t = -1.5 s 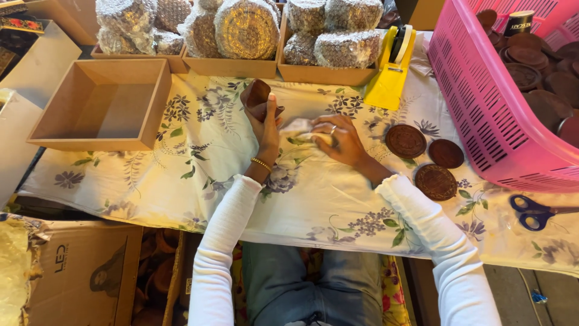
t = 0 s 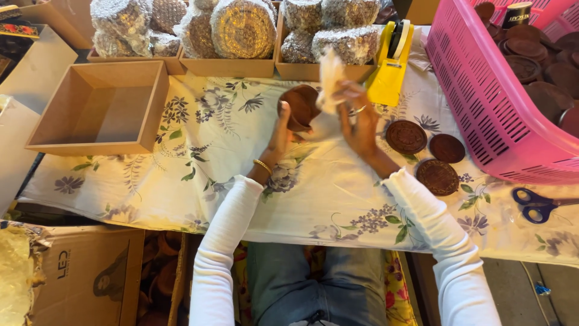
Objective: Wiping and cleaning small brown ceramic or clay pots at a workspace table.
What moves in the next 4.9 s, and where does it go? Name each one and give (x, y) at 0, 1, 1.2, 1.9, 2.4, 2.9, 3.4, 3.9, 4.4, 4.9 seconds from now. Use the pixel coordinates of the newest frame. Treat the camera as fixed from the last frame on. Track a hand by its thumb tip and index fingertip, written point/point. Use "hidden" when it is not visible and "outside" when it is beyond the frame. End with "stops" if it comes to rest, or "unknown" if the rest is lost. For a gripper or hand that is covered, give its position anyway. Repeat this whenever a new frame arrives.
white wiping cloth: (330, 81) (311, 131) (297, 115) (301, 113) (294, 113) (298, 121) (301, 134) (306, 138) stops
left hand: (282, 104)/(301, 106) (294, 113)/(297, 85) (283, 107)/(296, 91) (285, 105)/(301, 102) (278, 105)/(297, 100) (274, 104)/(295, 96) (280, 105)/(298, 104) (286, 108)/(295, 89) (289, 108)/(298, 90) (285, 105)/(294, 90)
right hand: (338, 105)/(337, 98) (303, 139)/(303, 116) (302, 140)/(300, 124) (304, 139)/(302, 127) (304, 138)/(301, 126) (302, 145)/(303, 118) (300, 138)/(302, 126) (303, 137)/(304, 125) stops

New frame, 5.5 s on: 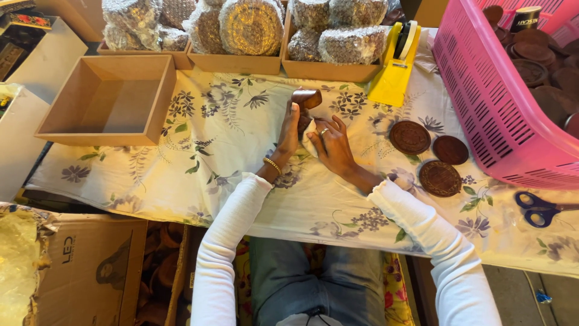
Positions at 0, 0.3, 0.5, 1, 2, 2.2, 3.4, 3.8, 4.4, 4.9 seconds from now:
brown round coaster holder: (306, 107) (307, 105) (304, 105) (307, 103) (311, 105) (312, 107) (310, 109) (312, 113) (326, 99) (329, 98)
white wiping cloth: (310, 139) (313, 133) (314, 127) (309, 129) (317, 123) (319, 125) (315, 122) (314, 121) (318, 105) (326, 115)
left hand: (293, 103)/(303, 90) (294, 104)/(303, 88) (291, 104)/(301, 89) (293, 103)/(301, 87) (306, 121)/(294, 82) (314, 123)/(300, 84) (308, 116)/(306, 92) (295, 113)/(312, 105) (304, 100)/(323, 92) (329, 101)/(318, 81)
right hand: (309, 133)/(312, 122) (313, 130)/(319, 121) (315, 131)/(323, 124) (309, 130)/(316, 117) (316, 129)/(318, 121) (317, 128)/(319, 123) (312, 137)/(313, 124) (315, 150)/(315, 129) (328, 106)/(321, 108) (332, 119)/(330, 108)

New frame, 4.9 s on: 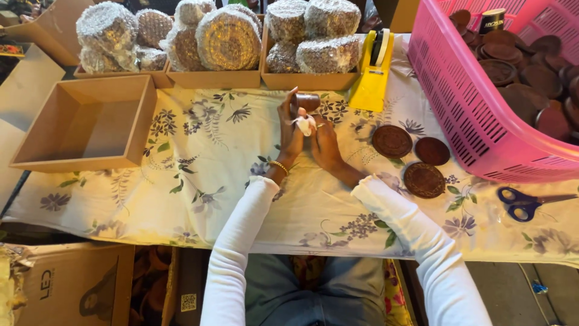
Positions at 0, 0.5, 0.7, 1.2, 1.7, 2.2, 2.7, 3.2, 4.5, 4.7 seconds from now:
brown round coaster holder: (306, 107) (302, 110) (301, 110) (297, 109) (293, 110) (284, 110) (280, 110) (271, 105) (282, 113) (276, 109)
white wiping cloth: (305, 124) (299, 123) (297, 123) (295, 138) (291, 131) (310, 106) (296, 114) (289, 111) (300, 113) (289, 121)
left hand: (305, 110)/(293, 91) (288, 105)/(294, 95) (290, 106)/(296, 96) (289, 106)/(295, 96) (270, 101)/(294, 98) (266, 101)/(284, 95) (262, 105)/(277, 98) (269, 103)/(265, 95) (258, 106)/(281, 98) (254, 104)/(281, 98)
right hand: (311, 127)/(308, 117) (306, 127)/(305, 117) (306, 127)/(303, 119) (299, 132)/(297, 118) (294, 136)/(296, 121) (320, 113)/(321, 98) (298, 125)/(300, 109) (293, 132)/(293, 108) (309, 125)/(304, 111) (295, 136)/(294, 116)

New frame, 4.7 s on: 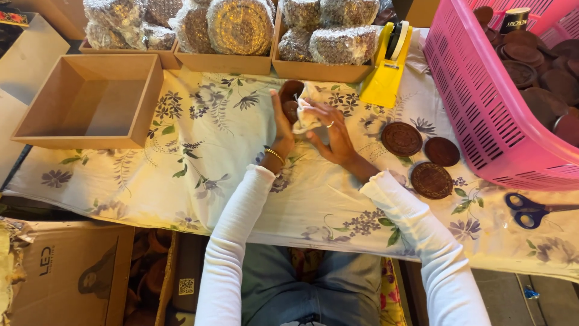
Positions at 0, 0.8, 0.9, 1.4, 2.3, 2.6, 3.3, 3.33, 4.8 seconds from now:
brown round coaster holder: (291, 100) (300, 104) (304, 102) (305, 96) (307, 107) (299, 101) (303, 106) (306, 108) (302, 97)
white wiping cloth: (307, 113) (311, 115) (310, 119) (325, 109) (317, 87) (305, 102) hidden hidden (300, 111)
left hand: (270, 93)/(297, 89) (279, 93)/(300, 86) (282, 94)/(301, 86) (302, 97)/(301, 83) (294, 94)/(311, 96) (286, 92)/(304, 90) (292, 95)/(301, 88) (294, 95)/(306, 91) (282, 90)/(304, 89)
right hand: (311, 129)/(312, 108) (312, 128)/(314, 111) (311, 129)/(314, 110) (318, 116)/(321, 104) (328, 120)/(311, 105) (311, 136)/(298, 118) (320, 124)/(310, 115) (326, 122)/(312, 113) (300, 128)/(292, 118)

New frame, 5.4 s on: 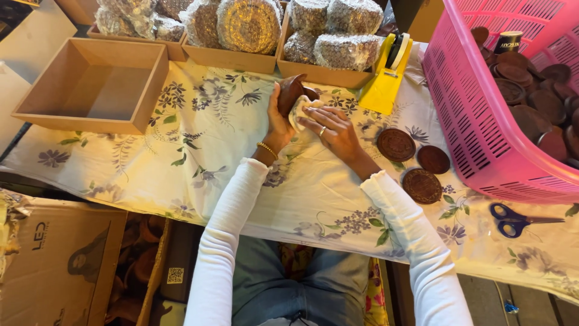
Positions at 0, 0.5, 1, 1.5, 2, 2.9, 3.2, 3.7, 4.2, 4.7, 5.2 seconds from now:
brown round coaster holder: (294, 95) (298, 104) (299, 102) (311, 108) (308, 108) (305, 106) (329, 106) (330, 112) (322, 107) (316, 99) (318, 100)
white wiping cloth: (299, 111) (316, 104) (306, 121) (315, 126) (309, 125) (320, 90) (341, 88) (342, 97) (334, 103) (325, 100) (326, 104)
left hand: (277, 85)/(304, 85) (283, 89)/(306, 86) (285, 86)/(311, 89) (306, 96)/(318, 91) (296, 93)/(314, 97) (284, 89)/(305, 85) (328, 108)/(320, 84) (339, 131)/(325, 85) (326, 131)/(318, 83) (328, 125)/(310, 78) (318, 116)/(317, 81)
right hand: (312, 126)/(299, 118) (324, 119)/(315, 111) (323, 124)/(308, 117) (323, 131)/(316, 121) (323, 128)/(313, 124) (330, 110)/(333, 96) (341, 110)/(338, 97) (363, 90)/(339, 92) (352, 93)/(329, 98) (335, 107)/(325, 111) (325, 116)/(322, 115)

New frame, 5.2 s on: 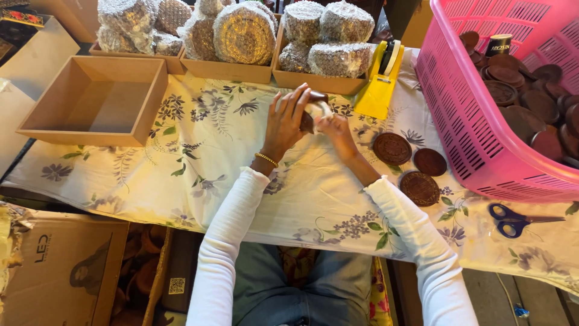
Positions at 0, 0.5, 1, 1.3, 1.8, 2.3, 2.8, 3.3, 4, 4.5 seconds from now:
brown round coaster holder: (310, 109) (307, 106) (308, 115) (302, 112) (305, 117) (310, 117) (311, 120) (309, 118) (319, 119) (325, 126)
white wiping cloth: (319, 112) (335, 108) (305, 131) (295, 129) (297, 130) (298, 128) (307, 131) (301, 133) (322, 134) (368, 111)
left hand: (312, 123)/(309, 90) (320, 129)/(298, 84) (293, 101)/(313, 105) (292, 104)/(306, 104) (292, 104)/(308, 112) (294, 105)/(315, 106) (292, 105)/(314, 109) (296, 104)/(321, 107) (308, 107)/(317, 101) (324, 141)/(319, 119)
right hand: (318, 123)/(315, 122) (328, 111)/(326, 106) (312, 148)/(307, 125) (297, 156)/(295, 134) (302, 148)/(305, 137) (308, 132)/(305, 123) (301, 152)/(309, 130) (302, 158)/(305, 136) (313, 148)/(319, 138) (353, 118)/(364, 108)

